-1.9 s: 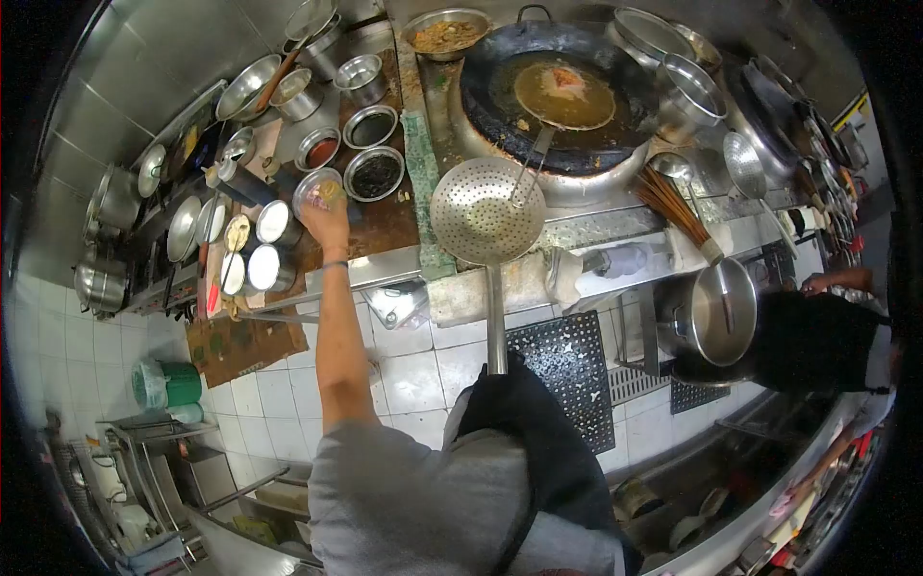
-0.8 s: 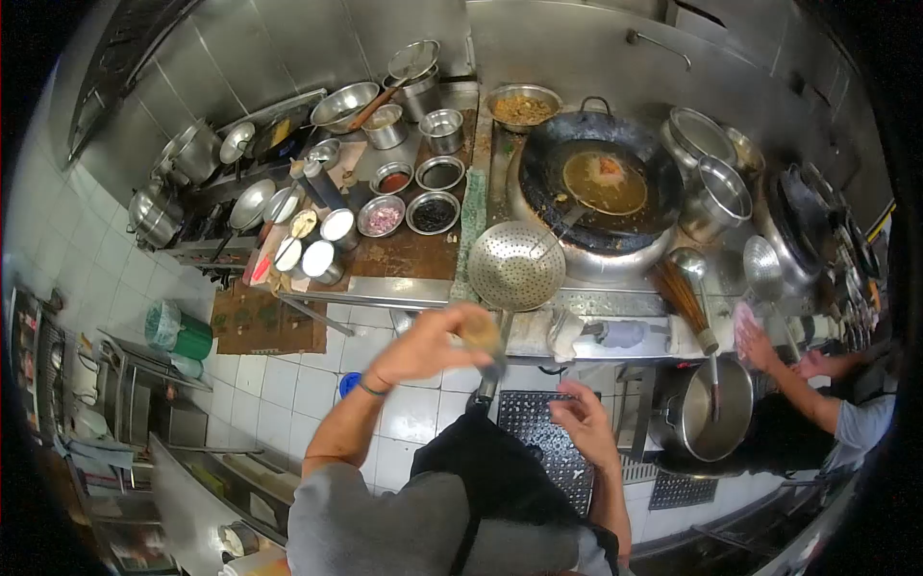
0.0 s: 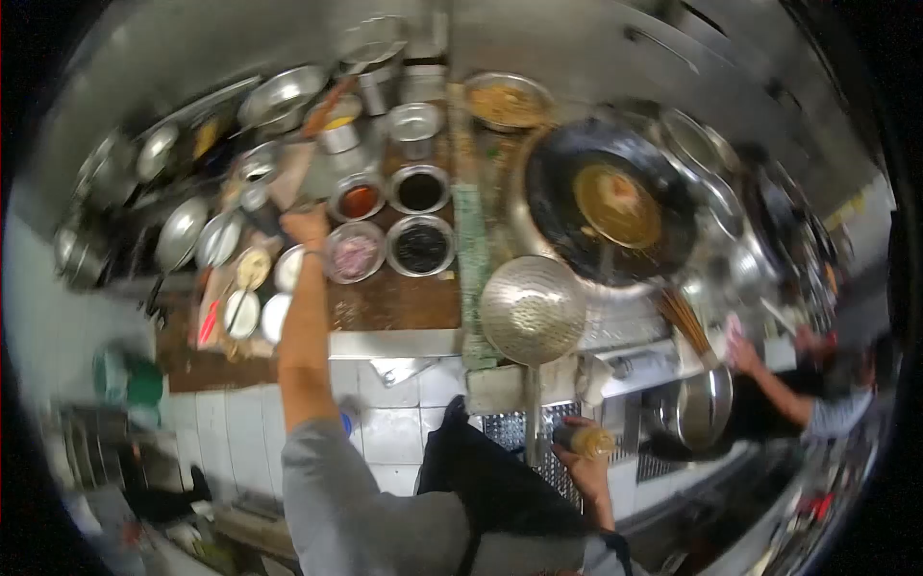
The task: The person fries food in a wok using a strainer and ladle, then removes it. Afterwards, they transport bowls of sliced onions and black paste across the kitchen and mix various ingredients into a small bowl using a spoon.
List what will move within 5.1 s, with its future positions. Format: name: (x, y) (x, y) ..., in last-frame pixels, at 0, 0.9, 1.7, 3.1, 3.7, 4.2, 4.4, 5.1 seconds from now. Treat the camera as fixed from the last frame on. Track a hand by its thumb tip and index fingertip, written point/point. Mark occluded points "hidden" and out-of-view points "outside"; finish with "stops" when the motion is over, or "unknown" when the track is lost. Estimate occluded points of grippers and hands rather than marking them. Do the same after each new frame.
dark sauce bottle with amber top: (583, 439) (634, 489) hidden hidden hidden hidden hidden hidden
dark sauce bottle with brown cap: (307, 206) (503, 358) (703, 553) hidden hidden hidden hidden hidden
left hand: (325, 203)/(306, 202) (527, 379)/(505, 308) (697, 564)/(713, 553) unknown
right hand: (551, 447)/(568, 422) (615, 498)/(633, 482) unknown

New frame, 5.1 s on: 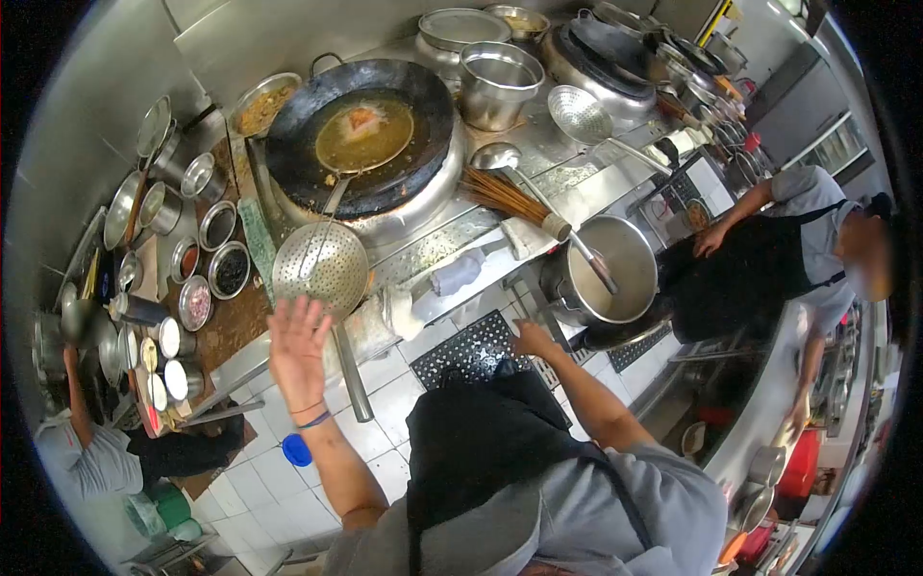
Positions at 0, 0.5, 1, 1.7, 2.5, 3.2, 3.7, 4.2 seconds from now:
fine mesh strainer: (363, 138) (363, 138) (363, 138) (356, 142) (358, 139) (328, 152) stops
long-handled steel ladle: (499, 158) (499, 158) (499, 158) (506, 156) (370, 91) (393, 92) (348, 89) (318, 119)
golden fried piece of food: (359, 121) (359, 121) (359, 121) (347, 125) (367, 107) (325, 141) (335, 133) (326, 141)
left hand: (276, 319)/(294, 298) (322, 271)/(305, 271) (344, 238)/(338, 249) (363, 226)/(371, 231) (366, 231)/(373, 237) (345, 234)/(350, 242) (349, 240)/(358, 236) (358, 247)/(368, 247)
right hand: (510, 338)/(514, 323) (512, 288)/(513, 279) (512, 293)/(511, 288) (594, 270)/(600, 266) (450, 185)/(447, 184) (453, 193)/(456, 192) (424, 173)/(433, 178) (437, 221)/(427, 197)

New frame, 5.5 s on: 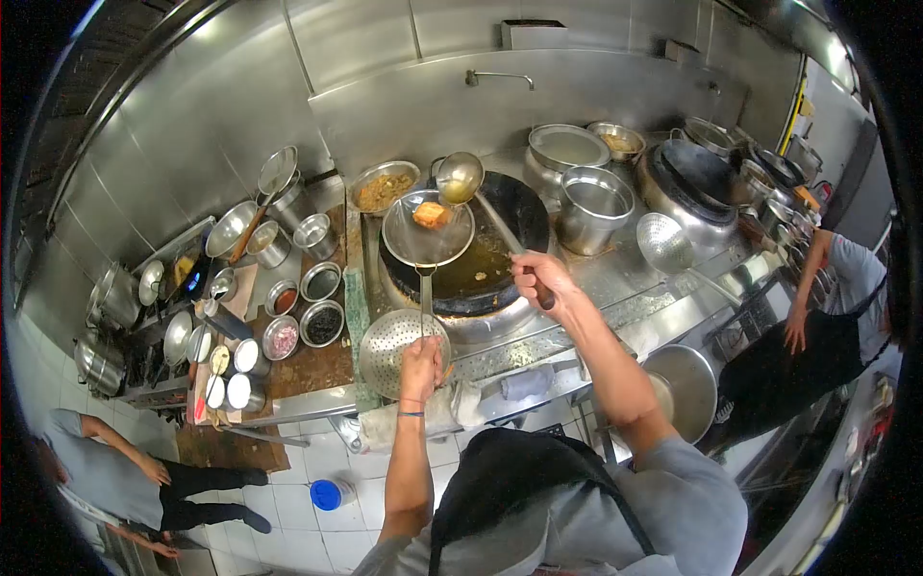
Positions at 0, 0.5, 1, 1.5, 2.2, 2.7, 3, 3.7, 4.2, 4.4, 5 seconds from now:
fine mesh strainer: (428, 233) (436, 236) (436, 216) (408, 220) (427, 229) (437, 234) stops
long-handled steel ladle: (460, 179) (433, 200) (438, 181) (498, 217) (465, 187) (454, 176) (455, 179) (510, 215) (488, 196) (464, 193) (511, 204)
golden fried piece of food: (430, 215) (437, 222) (436, 210) (407, 213) (424, 220) (437, 225) (439, 225) (429, 221) stops
right hand: (517, 256)/(522, 263) (513, 301)/(513, 287) (523, 303)/(525, 281) (540, 319)/(540, 320) (534, 267)/(527, 269) (509, 257)/(513, 262) (511, 269)/(516, 272) (543, 320)/(541, 322) (552, 269)/(547, 274) (522, 264)/(526, 267) (543, 312)/(543, 313)

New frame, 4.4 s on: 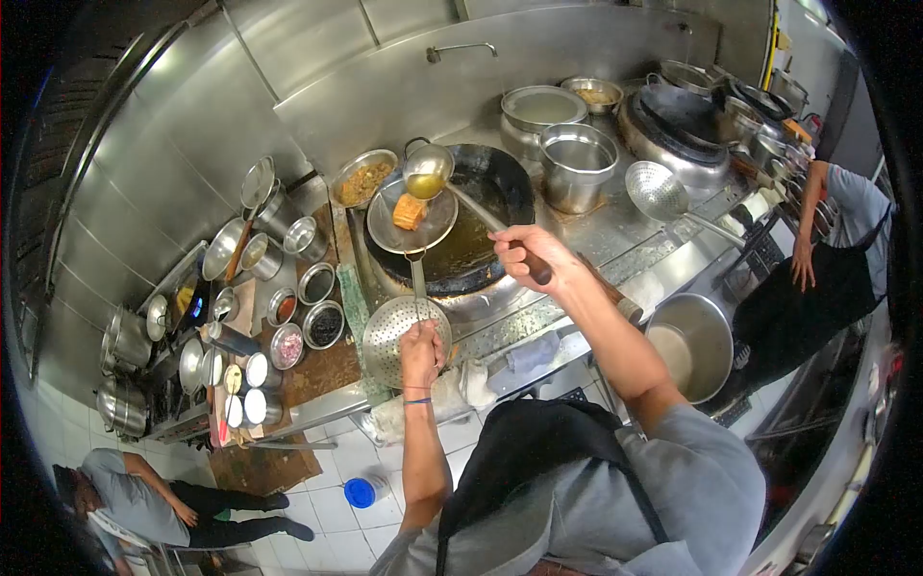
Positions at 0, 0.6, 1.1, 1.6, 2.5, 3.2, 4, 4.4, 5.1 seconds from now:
fine mesh strainer: (412, 217) (410, 218) (417, 218) (418, 220) (409, 226) (406, 229) (406, 214) (403, 233) (399, 232)
long-handled steel ladle: (428, 171) (484, 174) (475, 176) (421, 165) (447, 182) (388, 157) (436, 148) (415, 155) (399, 180)
golden fried piece of food: (410, 212) (408, 211) (415, 212) (418, 212) (408, 217) (404, 222) (401, 208) (400, 225) (395, 225)
left hand: (428, 320)/(438, 323) (430, 323)/(439, 325) (430, 322)/(440, 324) (432, 324)/(441, 327) (434, 323)/(444, 326) (434, 328)/(444, 330) (417, 328)/(431, 332) (431, 337)/(443, 341) (439, 343)/(449, 347)
right hand: (500, 234)/(505, 236) (534, 279)/(535, 281) (549, 249)/(547, 255) (497, 263)/(500, 266) (542, 256)/(529, 257) (503, 275)/(499, 250) (568, 270)/(563, 241) (554, 304)/(552, 274) (538, 297)/(533, 269)

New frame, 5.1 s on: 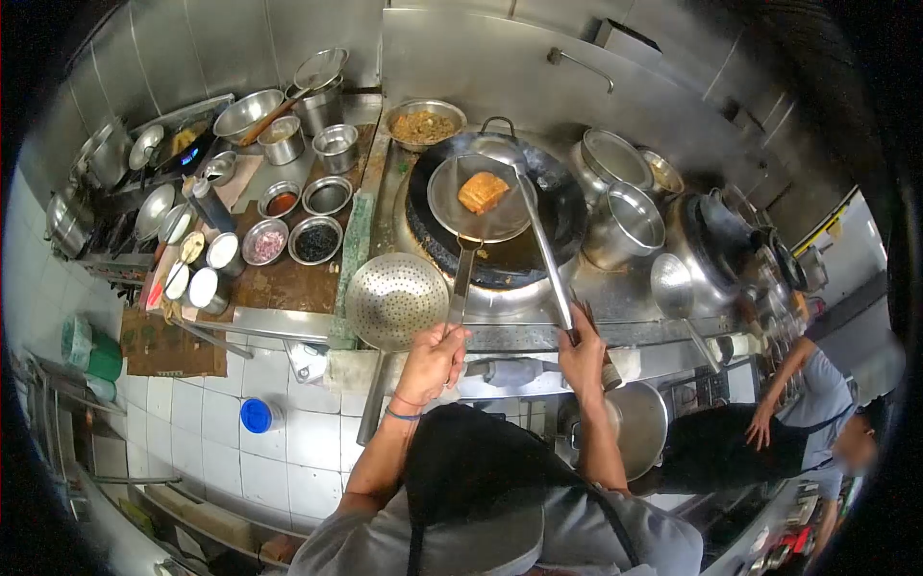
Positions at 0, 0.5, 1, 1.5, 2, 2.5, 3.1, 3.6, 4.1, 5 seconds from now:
fine mesh strainer: (482, 202) (505, 204) (500, 208) (486, 216) (510, 182) (506, 184) (484, 154) (543, 234) (535, 168) (479, 78)
long-handled steel ladle: (498, 151) (534, 155) (513, 175) (540, 138) (548, 155) (570, 194) (655, 232) (666, 224) (639, 215) (644, 219)
golden fried piece of food: (482, 193) (518, 196) (508, 198) (495, 206) (529, 171) (563, 198) (650, 237) (663, 228) (634, 220) (640, 224)
left hand: (463, 330)/(468, 338) (468, 332)/(473, 341) (469, 336)/(473, 345) (459, 337)/(465, 345) (471, 319)/(476, 328) (463, 312)/(469, 319) (408, 247)/(404, 246) (459, 281)/(461, 293) (476, 236)/(485, 237) (412, 131)/(411, 125)
right hand: (563, 330)/(572, 303) (574, 327)/(585, 303) (565, 337)/(575, 312) (568, 328)/(575, 308) (567, 317)/(560, 312) (599, 343)/(585, 330) (655, 385)/(647, 367) (676, 371)/(665, 355) (657, 365)/(648, 348) (640, 378)/(634, 359)

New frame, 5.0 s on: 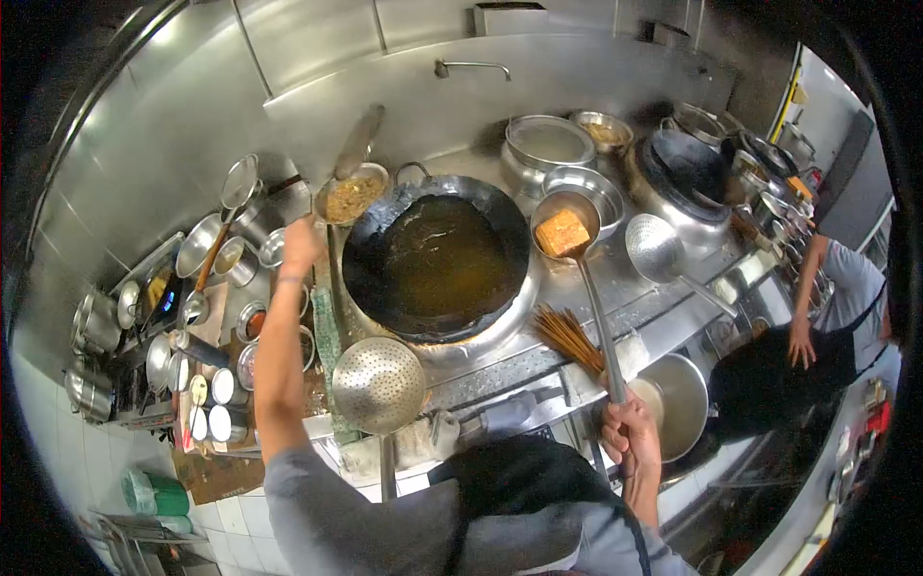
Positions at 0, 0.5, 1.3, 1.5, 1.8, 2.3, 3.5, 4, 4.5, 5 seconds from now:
fine mesh strainer: (359, 143) (413, 252) hidden hidden hidden hidden (437, 260) stops
long-handled steel ladle: (565, 226) (569, 242) (773, 482) (789, 516) hidden hidden (707, 436) (613, 297) (627, 244) (580, 111)
golden fried piece of food: (562, 233) (566, 249) (769, 482) (787, 515) hidden hidden hidden hidden hidden hidden
left hand: (316, 231)/(314, 224) (382, 371)/(391, 361) unknown
right hand: (614, 406)/(606, 383) (603, 426)/(599, 407) unknown

